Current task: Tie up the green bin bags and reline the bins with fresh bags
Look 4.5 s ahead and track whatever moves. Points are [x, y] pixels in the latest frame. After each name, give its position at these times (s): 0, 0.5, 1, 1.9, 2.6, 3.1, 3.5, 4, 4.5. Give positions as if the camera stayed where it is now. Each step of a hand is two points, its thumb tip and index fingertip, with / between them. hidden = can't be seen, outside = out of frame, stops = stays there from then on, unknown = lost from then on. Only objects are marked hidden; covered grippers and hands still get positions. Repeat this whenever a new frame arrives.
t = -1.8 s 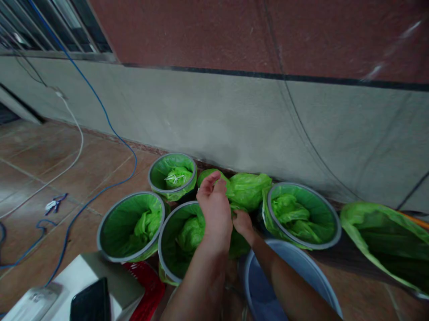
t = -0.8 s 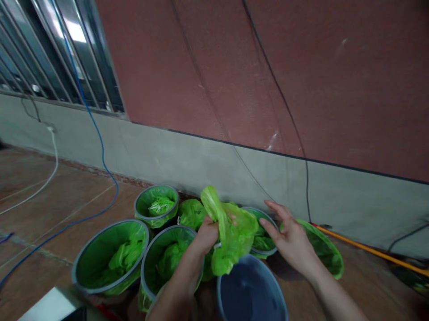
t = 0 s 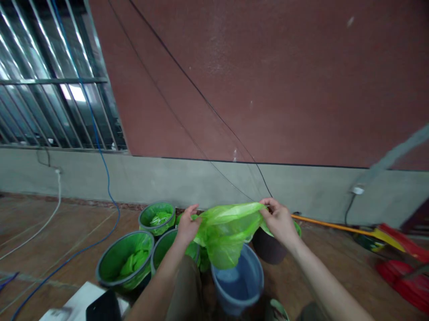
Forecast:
green plastic bin bag: [227, 230] [265, 259] [253, 275] [233, 271] [214, 263] [259, 227] [243, 251] [247, 266] [249, 256]
left hand: [200, 221]/[203, 209] [242, 229]/[247, 221] [201, 210]/[208, 208] [189, 211]/[194, 208] [183, 212]/[188, 208] [184, 193]/[190, 186] [193, 230]/[199, 226] [187, 229]/[192, 226] [187, 205]/[191, 202]
right hand: [258, 209]/[257, 207] [257, 218]/[255, 217] [275, 244]/[268, 238] [266, 252]/[266, 250] [239, 290]/[243, 298] [319, 206]/[315, 200] [299, 263]/[291, 259] [296, 278]/[289, 265] [322, 246]/[312, 242]

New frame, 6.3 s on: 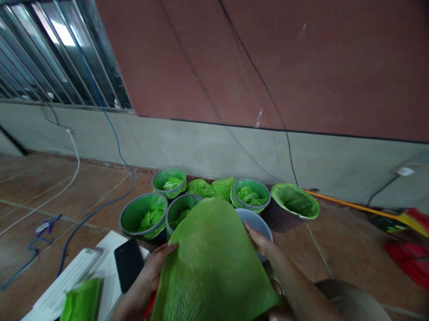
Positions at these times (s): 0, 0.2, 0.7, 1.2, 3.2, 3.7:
green plastic bin bag: [213, 263] [211, 258] [222, 259] [238, 227] [206, 259] [207, 249]
left hand: [180, 248]/[180, 243] [176, 244]/[177, 242] [164, 232]/[158, 216] [174, 202]/[173, 183] [178, 242]/[174, 247] [194, 221]/[188, 227]
right hand: [245, 220]/[240, 232] [237, 227]/[230, 239] [268, 218]/[266, 209] [298, 205]/[290, 187] [258, 231]/[257, 228] [240, 248]/[229, 241]

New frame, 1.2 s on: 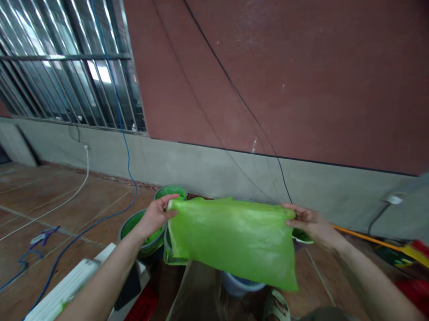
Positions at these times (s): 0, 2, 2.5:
green plastic bin bag: [233, 239] [202, 276] [204, 263]
left hand: [179, 212]/[179, 197] [177, 256]/[172, 262] [194, 234]/[188, 240]
right hand: [285, 221]/[279, 206] [254, 249]/[254, 247] [237, 266]/[226, 258]

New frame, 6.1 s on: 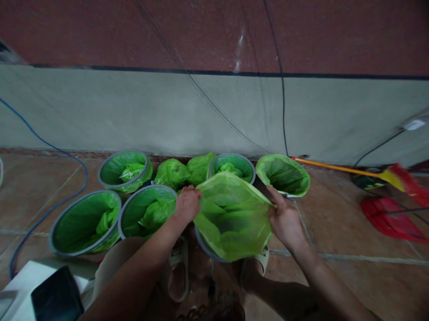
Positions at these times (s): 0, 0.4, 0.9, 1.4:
green plastic bin bag: [232, 217] [231, 225] [226, 230] [228, 230]
left hand: [193, 203]/[201, 202] [196, 209]/[200, 206] [214, 207]/[216, 202] [216, 202]/[221, 197]
right hand: [268, 211]/[265, 191] [263, 223]/[260, 206] [245, 217]/[239, 206] [237, 205]/[233, 197]

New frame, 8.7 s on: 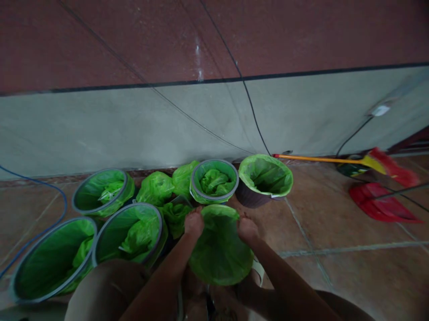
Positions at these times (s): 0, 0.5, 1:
left hand: [200, 217]/[201, 208] [214, 218]/[217, 207] [211, 215]/[211, 206]

